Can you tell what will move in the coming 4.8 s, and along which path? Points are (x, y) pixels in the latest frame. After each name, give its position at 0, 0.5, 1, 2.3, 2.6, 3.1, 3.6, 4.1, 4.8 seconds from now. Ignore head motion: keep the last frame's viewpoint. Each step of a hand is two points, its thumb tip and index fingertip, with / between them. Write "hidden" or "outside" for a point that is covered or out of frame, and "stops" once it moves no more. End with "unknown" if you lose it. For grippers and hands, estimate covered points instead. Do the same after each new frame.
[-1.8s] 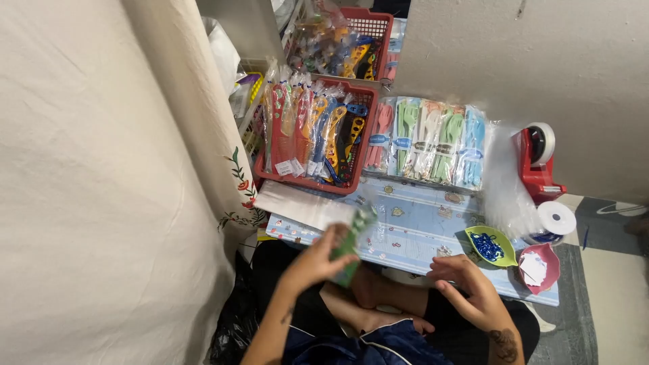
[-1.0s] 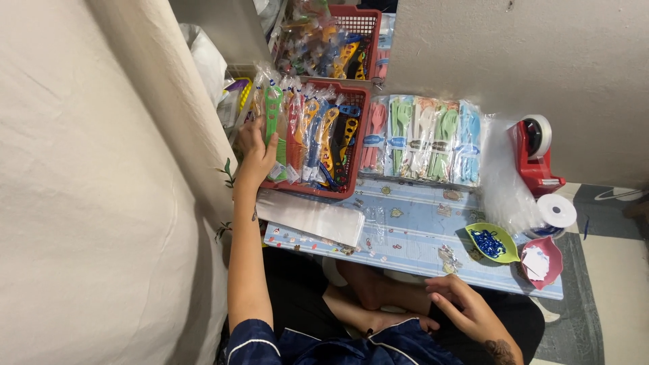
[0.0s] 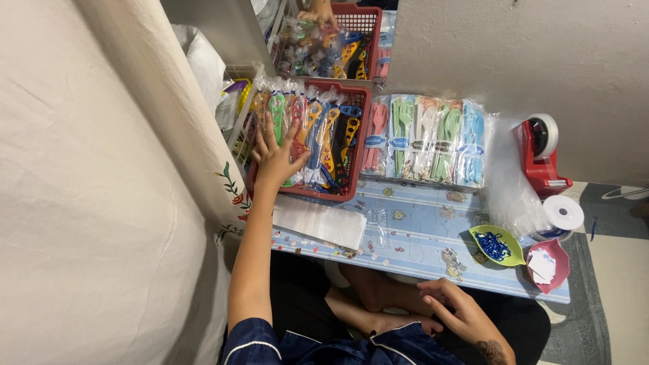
clear plastic sleeve: hidden hidden hidden hidden (492, 247) (397, 328) (381, 335) (378, 331) (377, 328)
left hand: (310, 153)/(297, 121) (313, 158)/(303, 126) (305, 147)/(297, 121) (377, 258)/(387, 252) (412, 305)/(412, 261) (386, 338)/(407, 331) (366, 340)/(385, 326) (357, 338)/(374, 325) (358, 336)/(374, 325)
right hand: (428, 301)/(420, 289) (428, 303)/(421, 292) (442, 311)/(435, 296) (525, 225)/(520, 209) (509, 262)/(503, 252) (405, 302)/(397, 287) (345, 174)/(339, 175) (335, 172)/(328, 158) (331, 168)/(324, 159)

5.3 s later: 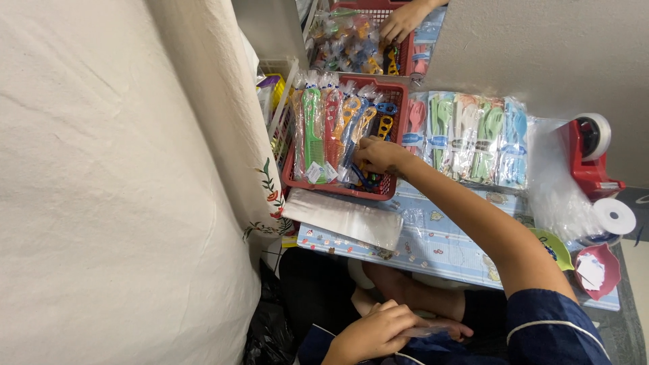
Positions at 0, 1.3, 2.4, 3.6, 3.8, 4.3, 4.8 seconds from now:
yellow comb with heart cutouts: (382, 133) (413, 177) (608, 270) (567, 276) (498, 276) (440, 254) (431, 254)
clear plastic sleeve: (424, 331) (427, 327) (472, 246) (475, 279) (480, 292) (451, 257) (441, 255)
left hand: (404, 339)/(423, 328) (406, 331)/(422, 320) (469, 250)/(458, 249) (488, 290)/(493, 282) (507, 286)/(509, 280) (455, 229)/(463, 228) (441, 223)/(446, 221)
right hand: (368, 167)/(358, 161) (454, 175)/(446, 164) outside (636, 281)/(636, 263) (551, 263)/(539, 234) (615, 271)/(615, 261) (609, 274)/(603, 259)

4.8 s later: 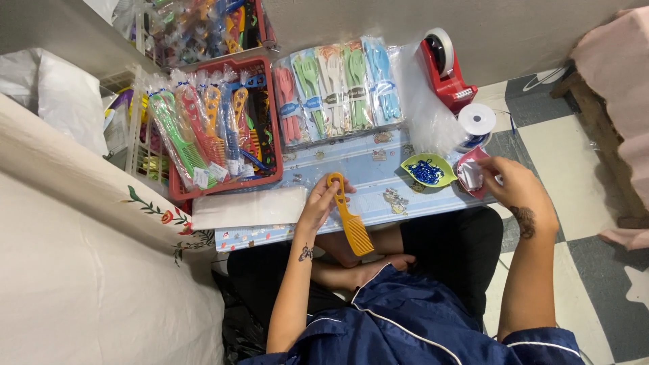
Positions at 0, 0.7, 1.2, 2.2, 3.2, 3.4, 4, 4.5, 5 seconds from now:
yellow comb with heart cutouts: (348, 214) (345, 217) (346, 219) (346, 220) (355, 186) (345, 228) (369, 263) (370, 280) (357, 275)
clear plastic sleeve: (348, 214) (345, 218) (346, 220) (343, 219) (356, 184) (345, 225) (369, 264) (370, 282) (358, 277)
small white paper label: (474, 169) (361, 157) (329, 152) (331, 177) hidden hidden hidden hidden hidden
left hand: (338, 184)/(344, 180) (352, 196)/(347, 176) (352, 197)/(347, 184) (352, 195)/(344, 183) (327, 175)/(345, 174) (322, 175)/(346, 172) (391, 257)/(399, 270) (396, 262)/(398, 278) (385, 266)/(391, 271)
right hand: (487, 179)/(482, 166) (370, 160)/(364, 145) (335, 150)/(327, 141) (329, 165)/(333, 165) (387, 135)/(382, 133) (367, 190)/(365, 186) (388, 242)/(363, 230) (403, 242)/(374, 234) (410, 258)/(382, 235)

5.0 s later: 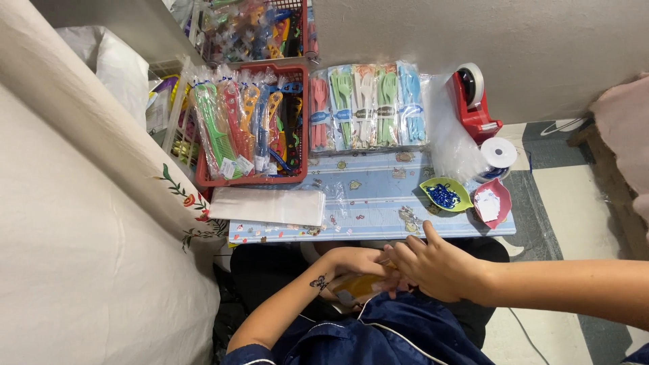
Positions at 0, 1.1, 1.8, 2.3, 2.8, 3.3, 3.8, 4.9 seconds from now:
yellow comb with heart cutouts: (367, 284) (353, 295) (370, 264) (334, 264) (337, 273) (334, 272) (370, 284) (323, 292)
clear plastic sleeve: (367, 286) (352, 297) (370, 264) (332, 265) (335, 273) (332, 273) hidden (318, 292)
left hand: (396, 277)/(401, 284) (368, 276)/(380, 296) (356, 278)/(353, 246) (383, 281)/(379, 242) (367, 284)/(378, 253) (372, 274)/(375, 245) (367, 289)/(367, 291) (358, 293)/(366, 277)
right hand: (421, 275)/(396, 247) (379, 262)/(379, 255) (399, 242)/(406, 242) (394, 271)/(395, 286) (396, 286)/(402, 296) (394, 271)/(401, 266) (385, 290)/(395, 286) (386, 293)/(397, 303)

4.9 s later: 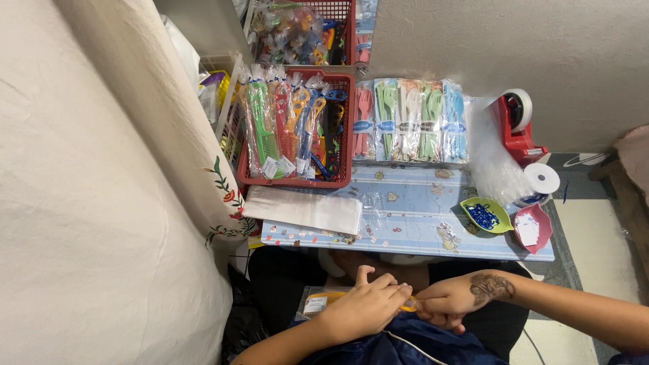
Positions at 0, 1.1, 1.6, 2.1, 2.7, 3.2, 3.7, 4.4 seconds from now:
yellow comb with heart cutouts: (360, 302) (392, 321) (403, 247) (437, 250) (415, 309) (412, 273) (410, 248) (412, 254)
clear plastic sleeve: (355, 302) (392, 323) (403, 247) (435, 251) (415, 309) (441, 258) (411, 246) (412, 254)
small white paper label: (315, 304) hidden hidden (435, 266) hidden hidden (412, 281) (413, 285)
left hand: (399, 307)/(407, 291) (398, 312)/(419, 332) (448, 218)/(438, 207) (439, 233)/(441, 229) (445, 287)/(441, 281) (430, 260)/(431, 260) (415, 216)/(410, 219) (417, 218)/(415, 217)
right hand: (425, 309)/(436, 320) (426, 305)/(427, 298) (445, 214)/(451, 213) (456, 221)/(456, 217) (453, 285)/(453, 280) (458, 266)/(464, 261) (486, 219)/(490, 215) (487, 219)/(482, 211)

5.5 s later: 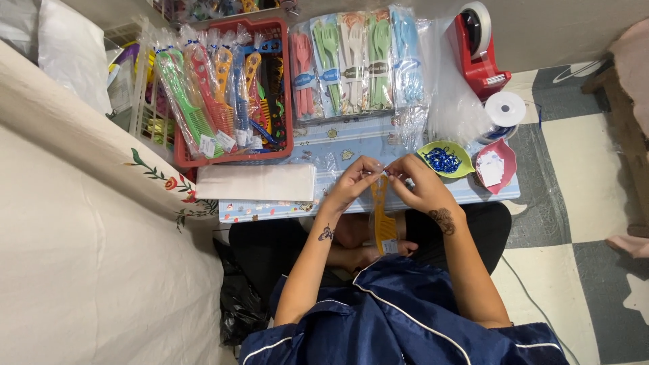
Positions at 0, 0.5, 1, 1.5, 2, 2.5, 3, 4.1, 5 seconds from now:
yellow comb with heart cutouts: (382, 214) (384, 214) (385, 213) (385, 214) (384, 213) (386, 214) (385, 215) (378, 221) (363, 217)
clear plastic sleeve: (382, 214) (384, 214) (385, 213) (385, 214) (384, 213) (386, 214) (385, 215) (377, 221) (362, 217)
small white paper label: (389, 246) (391, 245) (391, 246) (391, 246) (391, 245) (393, 247) (393, 247) (380, 253) (359, 248)

